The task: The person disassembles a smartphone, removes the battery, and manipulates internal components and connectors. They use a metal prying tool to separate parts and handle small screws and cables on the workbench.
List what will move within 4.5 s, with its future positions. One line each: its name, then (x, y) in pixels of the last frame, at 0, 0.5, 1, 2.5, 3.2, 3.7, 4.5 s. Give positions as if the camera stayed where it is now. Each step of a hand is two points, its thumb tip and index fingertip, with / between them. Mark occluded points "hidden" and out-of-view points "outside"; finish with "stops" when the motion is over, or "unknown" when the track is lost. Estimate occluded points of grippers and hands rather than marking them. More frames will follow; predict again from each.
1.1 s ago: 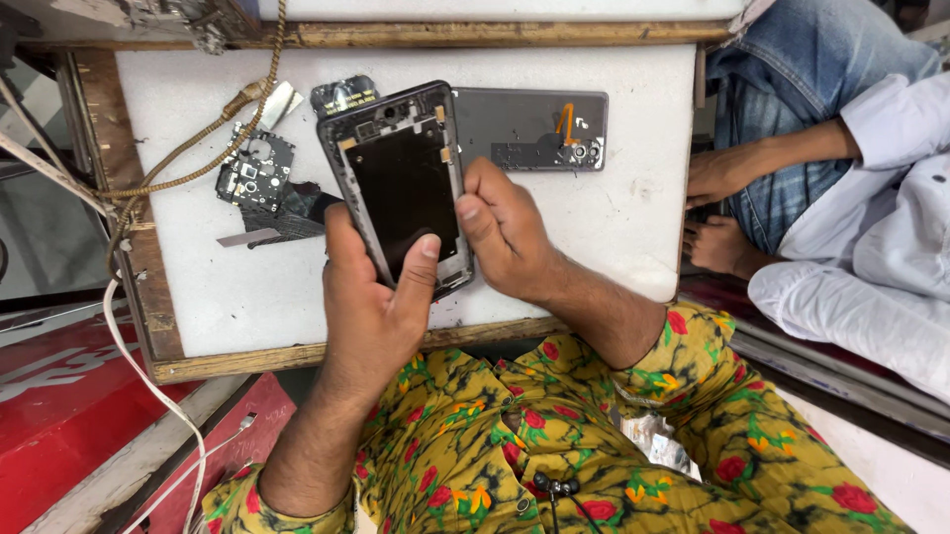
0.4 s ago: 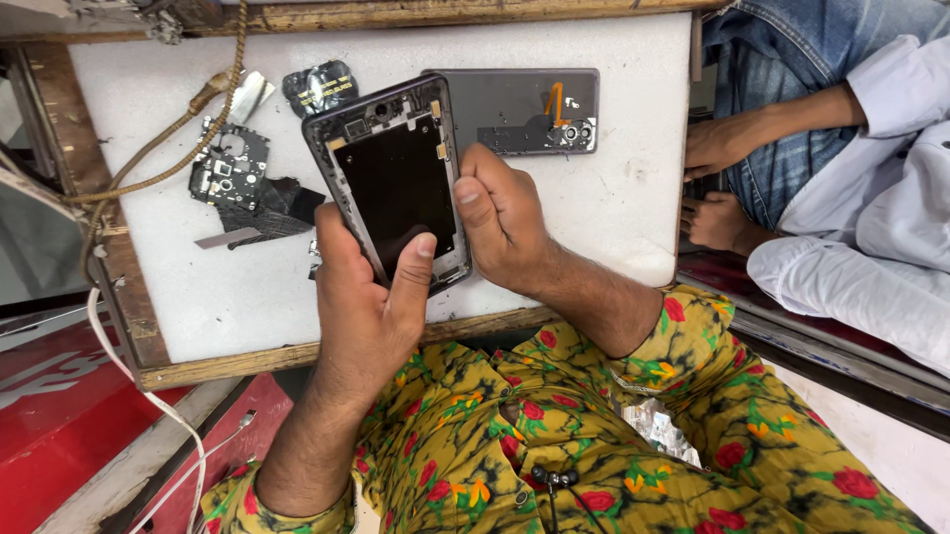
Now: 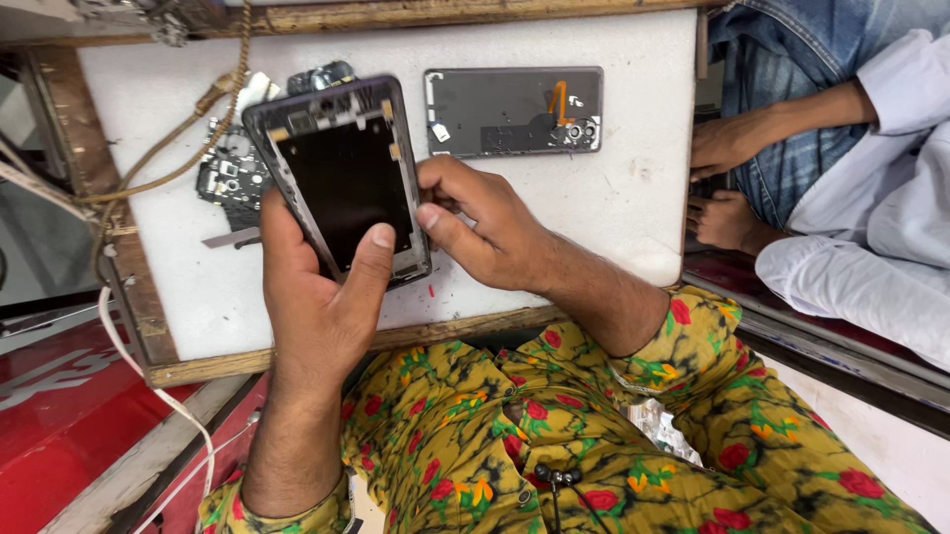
opened smartphone chassis: (341, 184) (372, 210) (390, 211) (359, 201) (361, 202) (389, 210) (387, 206)
left hand: (385, 223)/(331, 180) (402, 235)/(354, 191) (422, 238)/(376, 198) (397, 228)/(345, 203) (399, 222)/(348, 193) (419, 233)/(372, 202) (413, 231)/(367, 207)
right hand: (427, 211)/(413, 201) (435, 194)/(445, 217) (451, 189)/(452, 217) (431, 186)/(432, 188) (440, 194)/(433, 195) (443, 171)/(460, 194) (449, 188)/(459, 207)

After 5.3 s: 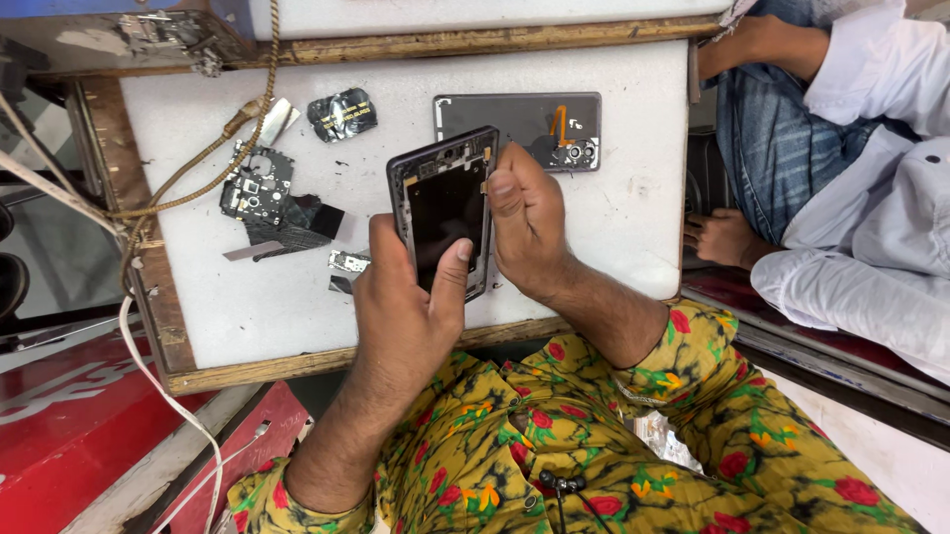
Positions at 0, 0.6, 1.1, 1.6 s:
opened smartphone chassis: (444, 218) (436, 221) (434, 221) (399, 219)
left hand: (461, 244)/(420, 228) (459, 248)/(412, 228) (451, 247)/(405, 221) (423, 244)/(382, 216)
right hand: (499, 176)/(491, 197) (501, 174)/(471, 198) (485, 181)/(487, 204) (482, 161)/(473, 91)

